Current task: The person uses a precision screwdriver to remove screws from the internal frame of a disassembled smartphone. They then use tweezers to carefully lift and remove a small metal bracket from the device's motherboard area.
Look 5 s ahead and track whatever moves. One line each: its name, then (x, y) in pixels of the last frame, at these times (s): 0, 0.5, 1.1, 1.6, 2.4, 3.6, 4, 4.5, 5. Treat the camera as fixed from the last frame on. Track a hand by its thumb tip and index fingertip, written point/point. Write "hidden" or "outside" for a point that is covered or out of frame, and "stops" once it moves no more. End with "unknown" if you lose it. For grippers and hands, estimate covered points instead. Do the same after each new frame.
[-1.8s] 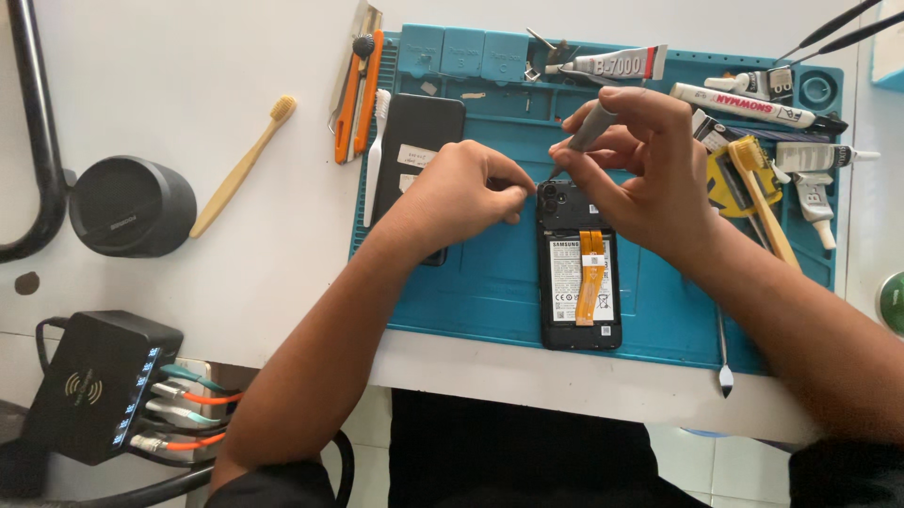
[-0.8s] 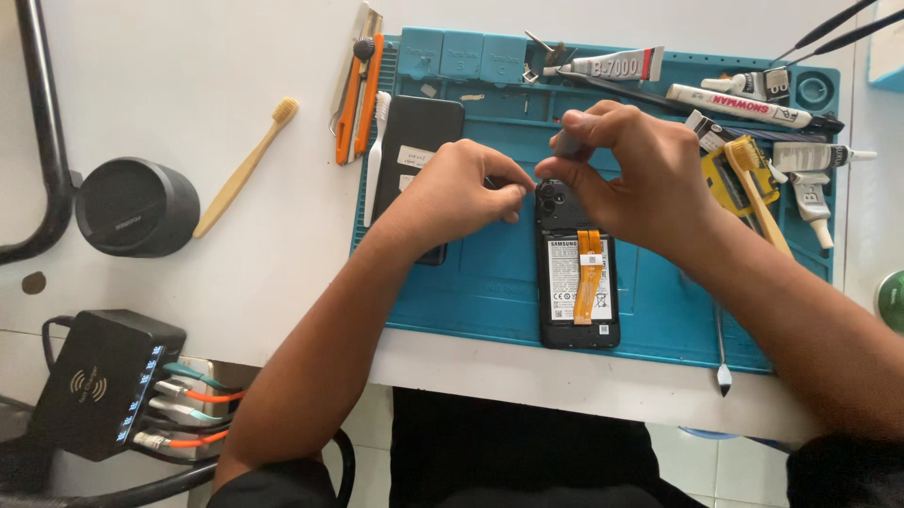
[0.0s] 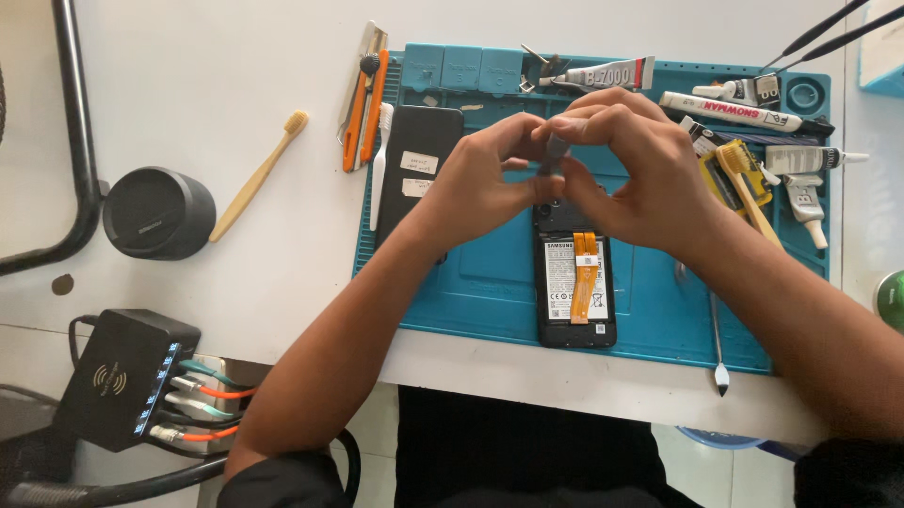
gray precision screwdriver: (552, 158) (559, 150) (557, 157) (558, 151) (559, 153) (576, 154) (572, 155) (560, 165) (557, 160)
left hand: (567, 186)/(565, 140) (552, 184)/(568, 146) (563, 186)/(552, 150) (545, 177)/(567, 150) (553, 182)/(554, 153) (514, 189)/(537, 167) stops
right hand: (565, 162)/(561, 136) (549, 174)/(570, 128) (562, 167)/(560, 134) (557, 167)/(561, 126) (543, 189)/(570, 132) (555, 191)/(589, 122) (552, 191)/(585, 125) (544, 208)/(573, 142) (538, 199)/(568, 147)

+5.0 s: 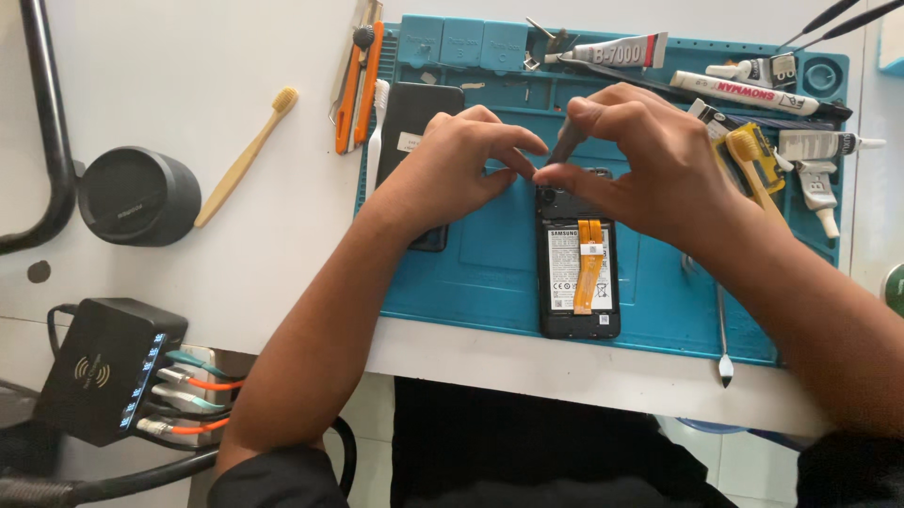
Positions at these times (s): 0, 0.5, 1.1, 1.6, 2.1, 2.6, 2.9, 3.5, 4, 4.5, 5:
right hand: (543, 184)/(578, 128) (547, 173)/(578, 126) (546, 196)/(583, 130) (564, 171)/(587, 126) (569, 167)/(581, 114) (561, 171)/(575, 114) (560, 176)/(579, 113) (564, 174)/(571, 115) (569, 170)/(574, 119) (592, 156)/(582, 112) (570, 167)/(583, 106)

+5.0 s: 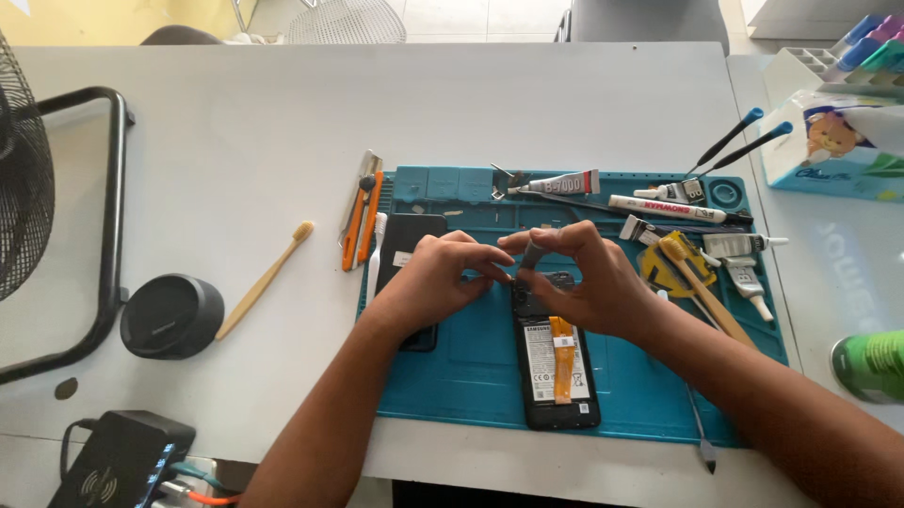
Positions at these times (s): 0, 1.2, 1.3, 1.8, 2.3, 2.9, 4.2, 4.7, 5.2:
gray precision screwdriver: (530, 257) (530, 255) (533, 252) (541, 262) (536, 270) (528, 281) (521, 291) (528, 283) (528, 281)
right hand: (530, 278)/(529, 234) (526, 277)/(530, 223) (526, 275)/(534, 219) (531, 287)/(541, 229) (530, 292)/(532, 239) (526, 301)/(519, 261) (523, 308)/(519, 292) (518, 309)/(541, 280) (529, 298)/(532, 285)

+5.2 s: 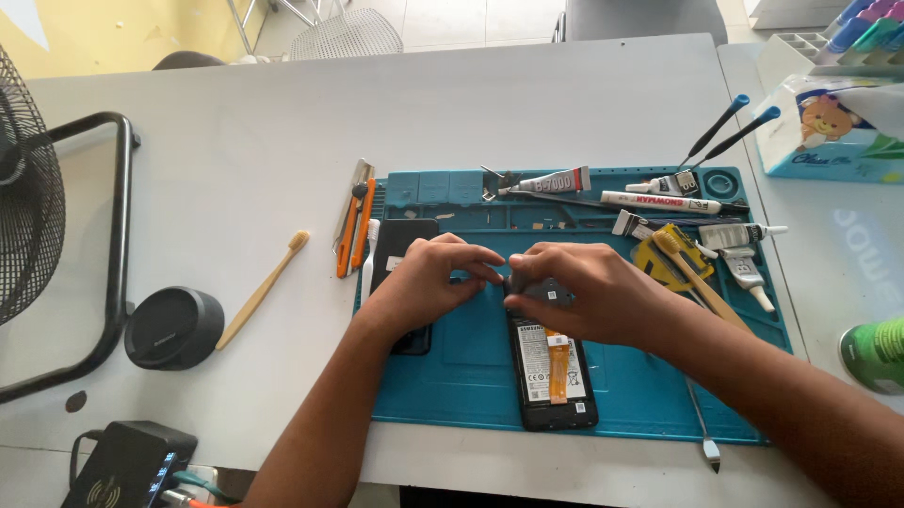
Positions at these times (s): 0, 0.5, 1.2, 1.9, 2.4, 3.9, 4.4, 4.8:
right hand: (518, 298)/(519, 285) (511, 305)/(509, 285) (513, 306)/(506, 280) (513, 299)/(509, 265) (523, 304)/(515, 261) (518, 314)/(511, 269) (536, 292)/(515, 263) (519, 312)/(508, 267)

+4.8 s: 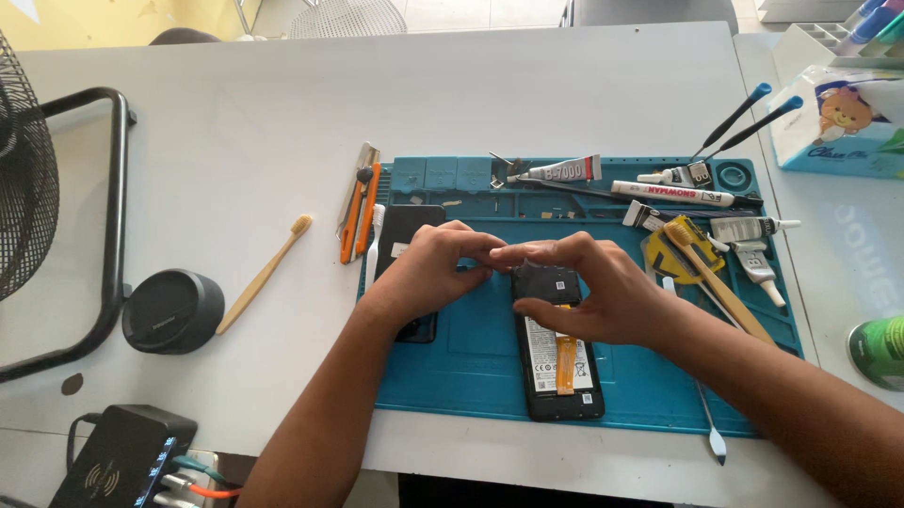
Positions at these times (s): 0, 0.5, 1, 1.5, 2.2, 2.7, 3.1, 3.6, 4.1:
gray precision screwdriver: (535, 278) (540, 263) (621, 176) (605, 190) (596, 216) (594, 222) (591, 230) (590, 228) (571, 229)
right hand: (529, 301)/(520, 255) (537, 285)/(535, 230) (604, 184)/(638, 119) (590, 211)/(622, 134) (582, 239)/(608, 183) (578, 250)/(605, 190) (578, 252)/(602, 201) (578, 249)/(597, 204) (563, 247)/(563, 216)

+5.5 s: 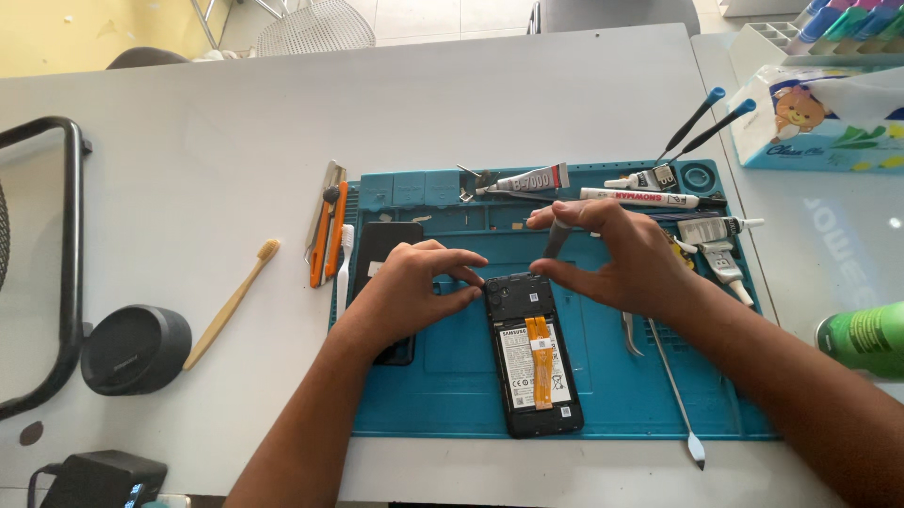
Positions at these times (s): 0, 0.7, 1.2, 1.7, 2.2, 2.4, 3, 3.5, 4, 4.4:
gray precision screwdriver: (555, 241) (559, 241) (562, 238) (559, 241) (559, 240) (558, 240) (614, 172) (583, 254) (586, 278) (586, 278)
right hand: (544, 262)/(551, 214) (568, 249)/(561, 214) (559, 254)/(561, 215) (553, 264)/(557, 215) (566, 255)/(560, 208) (559, 256)/(559, 204) (599, 190)/(636, 117) (572, 272)/(567, 222) (586, 259)/(585, 231) (659, 389)/(677, 398)

